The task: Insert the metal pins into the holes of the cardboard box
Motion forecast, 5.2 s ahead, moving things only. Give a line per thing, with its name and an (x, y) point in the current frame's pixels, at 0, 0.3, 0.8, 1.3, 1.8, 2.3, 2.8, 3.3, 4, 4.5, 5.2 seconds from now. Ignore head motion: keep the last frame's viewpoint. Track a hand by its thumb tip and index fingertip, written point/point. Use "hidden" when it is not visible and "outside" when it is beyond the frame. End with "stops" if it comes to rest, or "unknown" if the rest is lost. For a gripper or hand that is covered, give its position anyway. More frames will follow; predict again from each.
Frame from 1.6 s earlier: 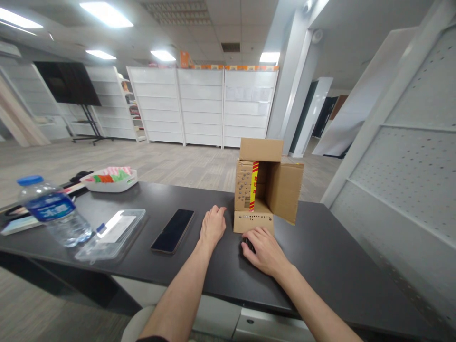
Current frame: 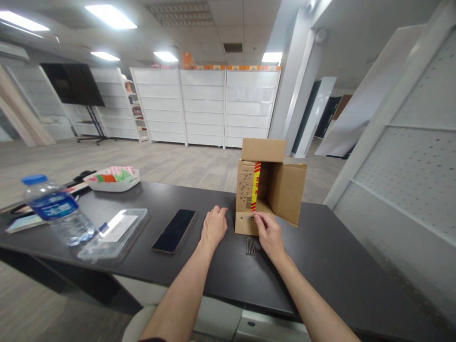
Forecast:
thin metal pin: (247, 246) (247, 246) (247, 246) (247, 246) (247, 246) (247, 246) (247, 246) (247, 246) (247, 245) (254, 228) (255, 217)
right hand: (257, 217)/(252, 217) (254, 219)/(250, 219) (254, 220)/(249, 220) (255, 223)/(249, 218) (256, 228)/(249, 219) (252, 242)/(247, 234) (249, 255)/(246, 240) (249, 253)/(246, 240) (248, 245)/(245, 244) (258, 228)/(253, 229) (261, 216)/(256, 215)

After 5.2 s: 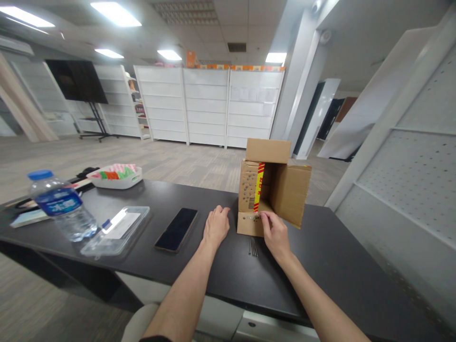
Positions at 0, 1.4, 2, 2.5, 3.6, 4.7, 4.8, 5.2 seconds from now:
thin metal pin: (251, 246) (251, 246) (251, 246) (251, 246) (250, 245) (263, 218) stops
right hand: (264, 217)/(259, 215) (261, 224)/(257, 225) (250, 253)/(248, 244) (252, 253)/(248, 244) (252, 246)/(249, 244) (268, 215)/(264, 216) stops

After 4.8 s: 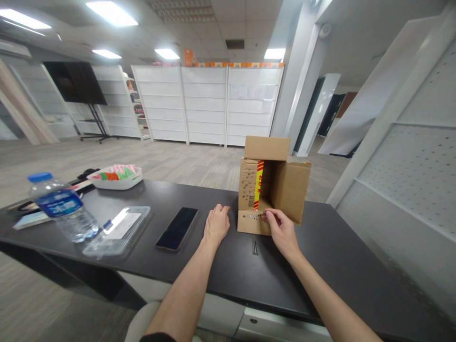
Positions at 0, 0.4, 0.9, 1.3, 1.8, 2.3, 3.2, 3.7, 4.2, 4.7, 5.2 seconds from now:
thin metal pin: (254, 247) (254, 247) (254, 247) (254, 247) (254, 247) (254, 247) (254, 247) (254, 247) (253, 241) (261, 230) (263, 215)
right hand: (268, 212)/(264, 213) (265, 212)/(262, 212) (260, 217)/(256, 216) (259, 217)/(255, 217) (261, 218)/(255, 215) (260, 231)/(255, 229) (257, 253)/(250, 242) (255, 251)/(250, 242) (256, 242)/(251, 242) (264, 231)/(258, 231) (268, 212)/(263, 212)

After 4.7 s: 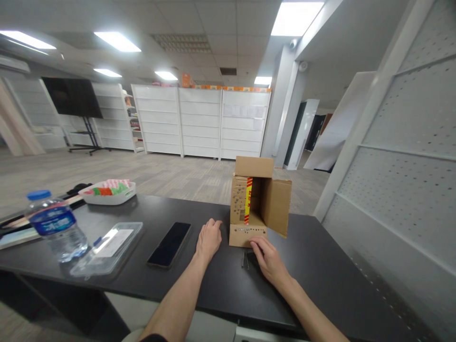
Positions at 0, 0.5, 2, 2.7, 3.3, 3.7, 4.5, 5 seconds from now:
thin metal pin: (251, 243) (252, 229) (249, 231) (249, 232) hidden hidden hidden hidden
right hand: (254, 245)/(248, 244) (257, 225)/(253, 226) (253, 231)/(249, 232) (254, 232)/(250, 234) (251, 241)/(249, 242) (245, 268)/(242, 258) (246, 267)/(242, 259) (245, 263)/(241, 258)

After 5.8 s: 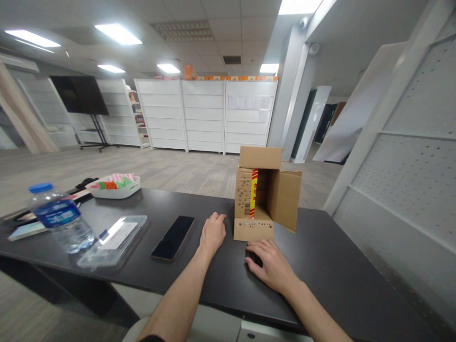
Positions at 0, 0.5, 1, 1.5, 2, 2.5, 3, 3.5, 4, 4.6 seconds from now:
thin metal pin: (249, 254) (249, 251) (262, 224) (261, 222) stops
right hand: (249, 259)/(246, 252) (252, 250)/(247, 249) (266, 226)/(262, 226) (267, 222)/(263, 221) (265, 223)/(262, 222) (265, 223)/(261, 221) (266, 223)/(262, 221) (263, 223)/(260, 223) stops

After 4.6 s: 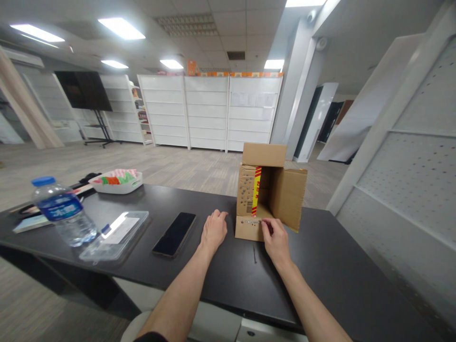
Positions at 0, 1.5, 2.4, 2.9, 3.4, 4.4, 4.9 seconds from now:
right hand: (264, 223)/(261, 224) (264, 226)/(261, 226) (262, 242)/(257, 243) (261, 262)/(251, 255) (258, 262)/(252, 254) (262, 262)/(252, 254) (260, 258)/(252, 253)

